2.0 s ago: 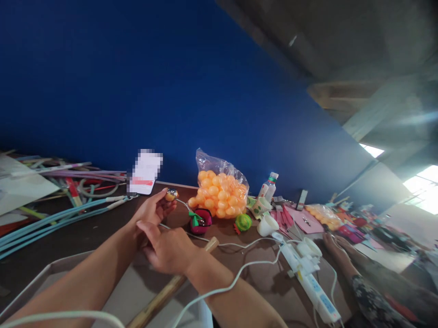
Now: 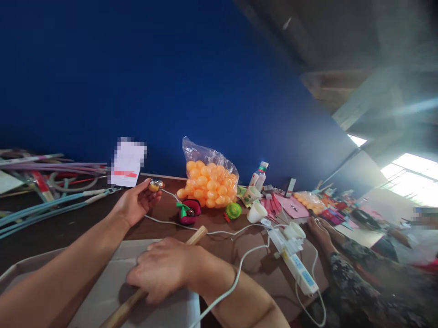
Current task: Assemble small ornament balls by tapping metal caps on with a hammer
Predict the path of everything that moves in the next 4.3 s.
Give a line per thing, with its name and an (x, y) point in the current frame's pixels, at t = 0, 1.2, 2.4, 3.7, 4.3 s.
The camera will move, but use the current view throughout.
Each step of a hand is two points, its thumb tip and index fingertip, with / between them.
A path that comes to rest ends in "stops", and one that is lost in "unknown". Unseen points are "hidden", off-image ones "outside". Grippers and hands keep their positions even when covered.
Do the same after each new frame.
wooden-handled hammer: (145, 288) (178, 195) stops
right hand: (140, 304)/(143, 294) (182, 209)/(183, 205) (181, 210)/(182, 209) stops

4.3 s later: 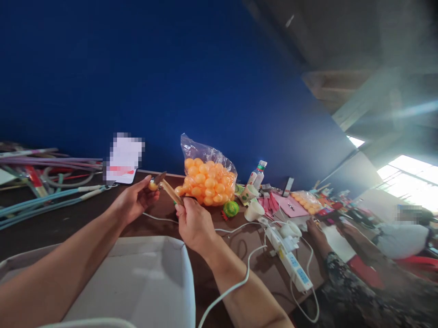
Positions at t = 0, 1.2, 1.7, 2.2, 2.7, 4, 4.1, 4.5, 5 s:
wooden-handled hammer: (174, 194) (175, 196) (156, 238) (152, 296) (159, 295) stops
right hand: (178, 208)/(178, 208) (180, 207)/(180, 207) (167, 242)/(165, 237) (150, 299)/(151, 292) (194, 202)/(190, 206) (192, 207)/(188, 208) (193, 202)/(188, 203) (175, 183)/(174, 183) (177, 179)/(177, 187)

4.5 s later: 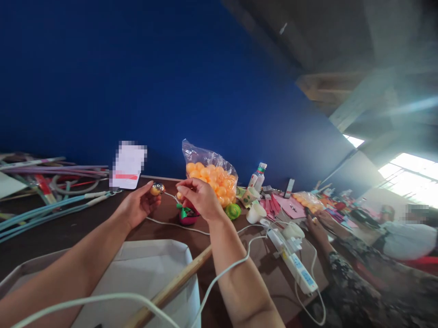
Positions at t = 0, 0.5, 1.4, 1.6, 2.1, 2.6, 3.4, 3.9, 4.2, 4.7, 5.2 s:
small orange ball with metal cap: (157, 190) (156, 189) (165, 190) (166, 190) (168, 191) stops
left hand: (153, 185)/(157, 187) (151, 185)/(158, 187) (158, 189)/(165, 186) (161, 190)/(168, 187) (164, 191)/(170, 189) stops
right hand: (178, 187)/(177, 187) (180, 183)/(180, 191) (171, 193)/(173, 194) (170, 193)/(172, 193) (172, 192)/(174, 191) stops

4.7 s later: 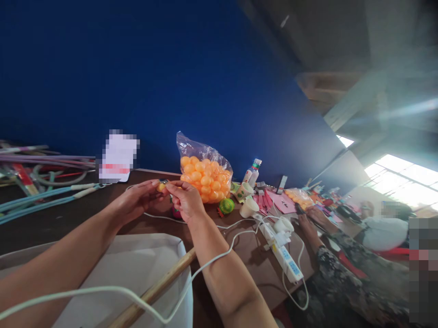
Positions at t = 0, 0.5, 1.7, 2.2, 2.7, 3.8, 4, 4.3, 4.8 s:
small orange ball with metal cap: (163, 187) (163, 187) (163, 187) (164, 188) (164, 187) (157, 182) stops
wooden-handled hammer: (155, 292) (155, 292) (155, 292) (155, 292) (155, 292) (162, 215) (177, 196) stops
left hand: (159, 184)/(163, 184) (159, 185)/(163, 183) (161, 185)/(163, 183) (161, 185)/(163, 184) (162, 187)/(163, 182) (150, 180)/(156, 179) stops
right hand: (166, 184)/(169, 184) (167, 184)/(170, 185) (166, 183)/(170, 186) (165, 184)/(170, 188) (166, 183)/(171, 188) (167, 227)/(169, 226) (183, 209)/(182, 218) (184, 208)/(182, 211) (183, 209)/(181, 210)

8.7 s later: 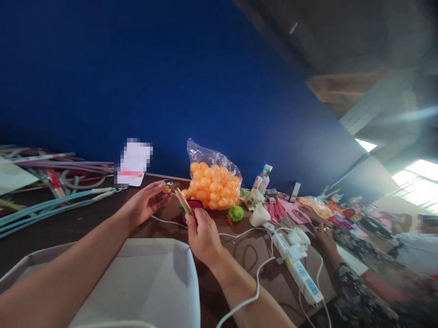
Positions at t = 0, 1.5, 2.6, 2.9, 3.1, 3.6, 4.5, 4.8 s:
wooden-handled hammer: (185, 203) (186, 205) (185, 203) (184, 205) (183, 204) (184, 204) (155, 253) (150, 290)
right hand: (190, 217)/(188, 221) (189, 217)/(188, 223) (190, 217)/(188, 220) (189, 217)/(187, 221) (189, 218)/(187, 222) (189, 217)/(187, 222) (168, 257)/(163, 249) (152, 301)/(152, 281)

